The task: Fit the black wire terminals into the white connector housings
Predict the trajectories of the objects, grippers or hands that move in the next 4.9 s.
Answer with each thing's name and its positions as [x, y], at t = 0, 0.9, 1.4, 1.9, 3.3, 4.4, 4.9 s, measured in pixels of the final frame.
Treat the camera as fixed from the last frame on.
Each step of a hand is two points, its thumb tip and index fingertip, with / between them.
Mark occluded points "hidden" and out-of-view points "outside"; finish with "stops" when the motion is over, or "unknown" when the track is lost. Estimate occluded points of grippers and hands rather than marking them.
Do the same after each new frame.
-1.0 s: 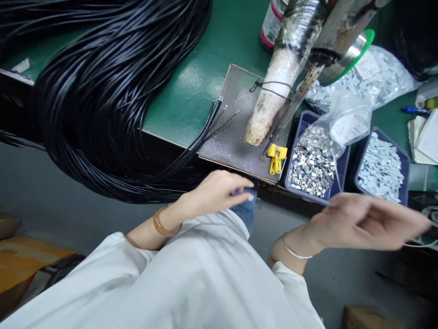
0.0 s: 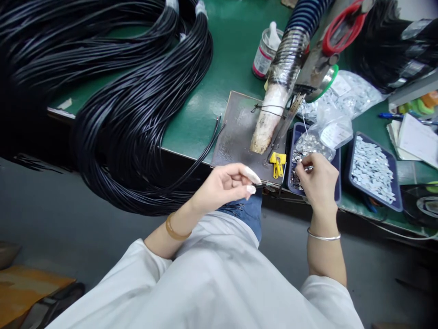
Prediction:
black cable: [241, 184] [252, 182] [251, 181] [252, 186] [250, 167] stops
small metal connector: hidden [270, 174] [270, 175] [267, 175] [266, 165] stops
left hand: [257, 186]/[249, 178] [272, 182]/[269, 181] [268, 181]/[270, 183] [266, 185]/[269, 186] [265, 167]/[264, 169] stops
right hand: [301, 165]/[301, 168] [272, 176]/[271, 177] [273, 179]/[271, 179] [270, 181]/[270, 183] [269, 174]/[270, 175] stops

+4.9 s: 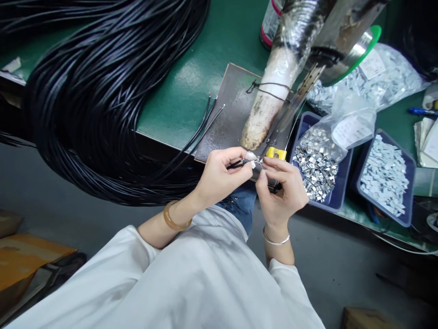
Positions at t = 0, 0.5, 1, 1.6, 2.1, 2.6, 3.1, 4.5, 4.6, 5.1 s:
black cable: [237, 164] [236, 166] [235, 166] [235, 167] [235, 165] [235, 166] [235, 177] [238, 168] stops
small metal connector: [261, 161] [260, 161] [259, 162] [261, 163] [260, 161] [260, 162] [262, 178] [260, 162] stops
left hand: [255, 166]/[254, 167] [253, 167]/[254, 169] [254, 167]/[253, 168] [252, 168]/[259, 167] [254, 165]/[257, 167] [253, 167]/[258, 166] [255, 181]/[256, 183] [253, 170]/[259, 170] stops

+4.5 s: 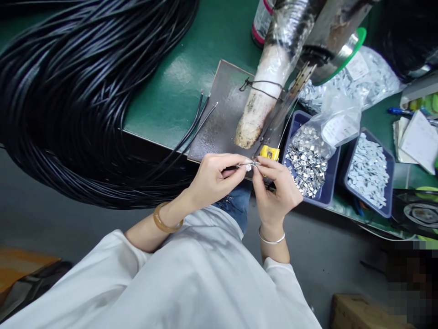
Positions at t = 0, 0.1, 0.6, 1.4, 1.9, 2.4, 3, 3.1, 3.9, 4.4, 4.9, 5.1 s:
black cable: [233, 167] [233, 167] [231, 166] [230, 164] [230, 166] [232, 196] hidden hidden hidden hidden hidden hidden
black cable: hidden hidden hidden hidden hidden hidden [240, 188] [235, 185] [242, 190] [231, 177] [231, 181] [236, 183]
small metal connector: [255, 161] [255, 160] [255, 161] [254, 161] [255, 161] [256, 198] hidden hidden hidden hidden hidden hidden
small metal connector: hidden hidden hidden hidden hidden hidden hidden hidden [310, 164] [254, 171] stops
left hand: [248, 169]/[253, 168] [248, 169]/[252, 168] [249, 167]/[252, 168] [247, 165]/[252, 165] [248, 167]/[252, 167] [234, 175]/[229, 193] [254, 203]/[256, 204] [250, 190]/[254, 196] [255, 196]/[257, 202] [259, 182]/[247, 182] [253, 181]/[250, 184] [249, 183]/[249, 189]
right hand: [255, 171]/[253, 168] [255, 170]/[253, 167] [254, 170]/[254, 169] [252, 172]/[253, 173] [253, 173]/[254, 175] [344, 202]/[381, 195] [300, 171]/[299, 175] [300, 169]/[299, 174] [309, 166]/[309, 171] [257, 176]/[255, 177] [256, 177]/[255, 177] [255, 180]/[253, 181]

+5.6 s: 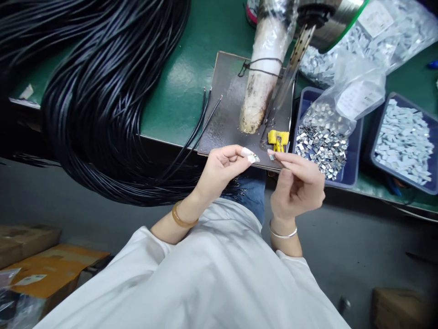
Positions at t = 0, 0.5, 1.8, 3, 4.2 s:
small metal connector: [271, 155] [263, 153] [262, 148] stops
left hand: [258, 159]/[254, 161] [260, 157]/[258, 159] [261, 152]/[256, 158] [259, 150]/[259, 152] [258, 151]/[259, 155]
right hand: [277, 168]/[275, 163] [264, 164]/[265, 165] [262, 161]/[263, 161] [262, 155]/[264, 156] [263, 155]/[263, 154]

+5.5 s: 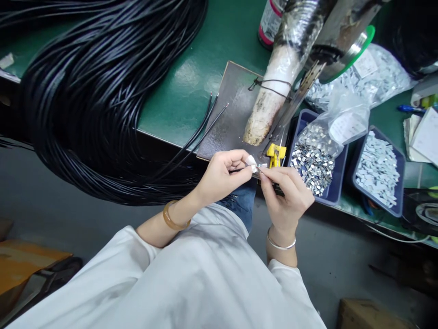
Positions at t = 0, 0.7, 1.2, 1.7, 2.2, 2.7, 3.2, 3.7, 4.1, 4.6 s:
black cable: [237, 169] [241, 163] [241, 160] [241, 188] hidden hidden hidden hidden hidden hidden
small bunch of black cables: [206, 125] [206, 125] [206, 125] [206, 125] [183, 151] [247, 171] [245, 171] [243, 173] [242, 180] [238, 173]
small metal connector: [262, 167] [265, 159] [265, 158] [260, 192] hidden hidden hidden hidden hidden hidden
small metal connector: hidden hidden hidden hidden hidden hidden [279, 176] [263, 170] [262, 172] [259, 167]
left hand: [259, 172]/[254, 175] [260, 161]/[255, 168] [259, 160]/[259, 165] [251, 192]/[256, 193] [187, 162]/[186, 137] [254, 186]/[250, 189] [267, 174]/[255, 182] [262, 178]/[258, 182] [257, 181]/[256, 189] [263, 179]/[251, 182]
right hand: [261, 176]/[257, 171] [265, 166]/[265, 168] [261, 168]/[266, 171] [345, 198]/[361, 188] [303, 164]/[304, 167] [301, 165]/[304, 169] [288, 179]/[293, 185] [267, 175]/[264, 175] [263, 180]/[262, 181] [263, 174]/[260, 170]

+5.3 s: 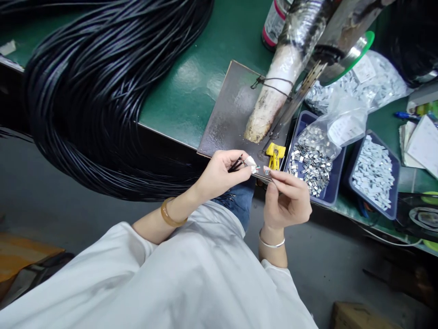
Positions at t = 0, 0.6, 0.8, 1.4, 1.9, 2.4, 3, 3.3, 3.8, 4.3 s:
small bunch of black cables: [236, 165] [236, 165] [236, 165] [235, 161] [238, 154] stops
small metal connector: [266, 170] [260, 160] [265, 163] [263, 163] [264, 156] stops
left hand: [261, 172]/[252, 174] [258, 174]/[250, 176] [257, 175]/[248, 176] [258, 165]/[255, 169] [258, 160]/[255, 164] [259, 155]/[256, 160] [257, 160]/[256, 163] stops
right hand: [267, 182]/[270, 181] [260, 175]/[259, 173] [260, 177]/[261, 175] [266, 174]/[268, 175] [262, 168]/[264, 168] [263, 162]/[263, 161] [307, 183]/[330, 177] [264, 166]/[267, 165] stops

